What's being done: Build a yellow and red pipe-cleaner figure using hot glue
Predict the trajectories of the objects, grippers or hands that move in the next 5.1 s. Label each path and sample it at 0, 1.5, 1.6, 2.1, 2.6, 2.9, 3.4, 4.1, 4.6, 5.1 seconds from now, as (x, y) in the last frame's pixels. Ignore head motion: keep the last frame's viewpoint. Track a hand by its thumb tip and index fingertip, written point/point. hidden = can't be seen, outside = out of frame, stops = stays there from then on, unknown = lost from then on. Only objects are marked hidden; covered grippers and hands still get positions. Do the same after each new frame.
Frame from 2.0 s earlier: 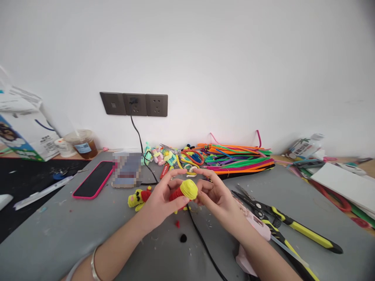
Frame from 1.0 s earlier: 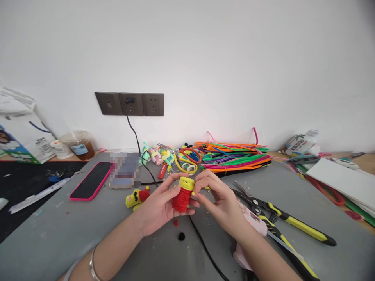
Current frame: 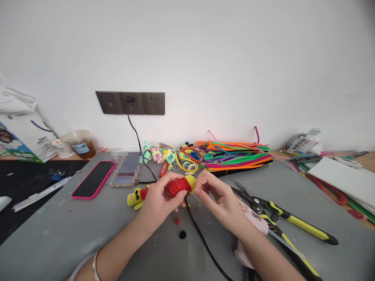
yellow and red coiled pipe-cleaner body: (182, 186) (187, 183) (188, 184) (188, 183) (189, 187) (191, 191) (186, 185) (189, 190) stops
pink hot glue gun: (256, 222) (256, 222) (256, 222) (256, 222) (256, 222) (252, 227) (272, 221) (265, 218) (255, 220) (257, 222)
left hand: (187, 191)/(185, 181) (193, 199)/(184, 166) (192, 199)/(192, 179) (190, 199)/(191, 186) (187, 198)/(185, 181) (187, 200)/(186, 182) (183, 191)/(181, 176) (186, 200)/(186, 182) (186, 205)/(187, 187) (186, 205)/(188, 186)
right hand: (195, 187)/(198, 195) (194, 185)/(198, 189) (194, 185)/(199, 190) (196, 185)/(197, 190) (235, 243)/(224, 231) (238, 247)/(233, 255) (264, 249)/(262, 233) (257, 224)/(236, 232) (245, 226)/(225, 236) (245, 228)/(227, 240)

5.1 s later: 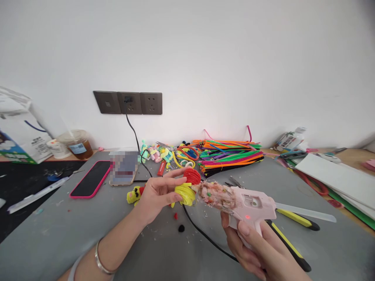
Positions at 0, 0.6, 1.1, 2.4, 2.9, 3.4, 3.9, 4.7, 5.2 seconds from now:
yellow and red coiled pipe-cleaner body: (188, 185) (188, 184) (187, 184) (183, 179) (184, 179) (183, 179) (182, 178) (188, 181) (191, 186)
pink hot glue gun: (246, 207) (247, 208) (248, 209) (258, 191) (263, 175) (261, 173) (250, 195) (252, 203) (252, 203)
yellow and black wire-stripper pliers: (278, 219) (278, 219) (278, 219) (278, 219) (278, 219) (278, 219) (278, 219) (273, 187) (279, 186)
left hand: (184, 197)/(186, 181) (184, 198)/(184, 181) (183, 197)/(184, 180) (180, 190)/(178, 176) (180, 189)/(179, 176) (180, 188)/(178, 175) (181, 186)/(179, 173) (186, 191)/(185, 179) (190, 192)/(190, 182)
right hand: (236, 215)/(221, 229) (236, 216)/(224, 233) (236, 218)/(238, 246) (253, 190)/(241, 203) (263, 176)/(252, 191) (254, 173)/(244, 187) (238, 187)/(236, 206) (275, 190)/(284, 197) (276, 186)/(291, 196)

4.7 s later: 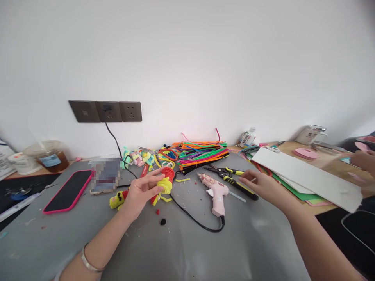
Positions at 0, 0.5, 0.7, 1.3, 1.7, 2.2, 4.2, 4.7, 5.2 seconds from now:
yellow and black wire-stripper pliers: (229, 175) (235, 174) (255, 180) (256, 194) (204, 203) (199, 202) hidden hidden (262, 180)
left hand: (165, 187)/(164, 178) (169, 189)/(169, 180) (171, 190)/(171, 181) (173, 192)/(172, 182) (169, 191)/(169, 181) (168, 193)/(168, 181) (165, 191)/(167, 185) (164, 189)/(162, 180) (166, 187)/(165, 180)
right hand: (235, 179)/(242, 183) (237, 175)/(247, 182) (255, 181)/(260, 191) (247, 218)/(249, 214) (203, 227)/(202, 221) (198, 226)/(198, 221) unknown

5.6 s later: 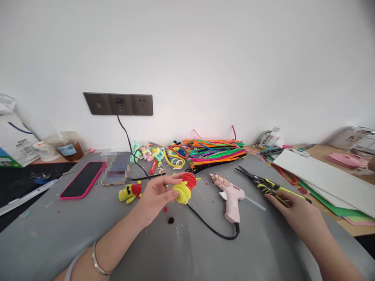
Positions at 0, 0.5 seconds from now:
left hand: (180, 192)/(178, 184) (185, 197)/(185, 189)
right hand: (266, 195)/(271, 198) (209, 185)/(204, 189)

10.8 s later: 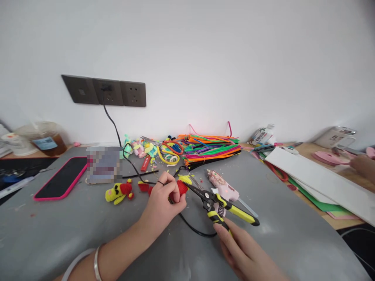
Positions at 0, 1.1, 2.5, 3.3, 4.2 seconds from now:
yellow and red coiled pipe-cleaner body: (183, 186) (184, 194) stops
left hand: (179, 194)/(173, 202) (185, 205)/(182, 206) (183, 199)/(180, 178) (184, 199)/(181, 176) (184, 198)/(182, 184)
right hand: (207, 221)/(216, 241) (219, 221)/(212, 223) (223, 216)/(222, 215) (223, 216)/(217, 213) (224, 222)/(222, 200)

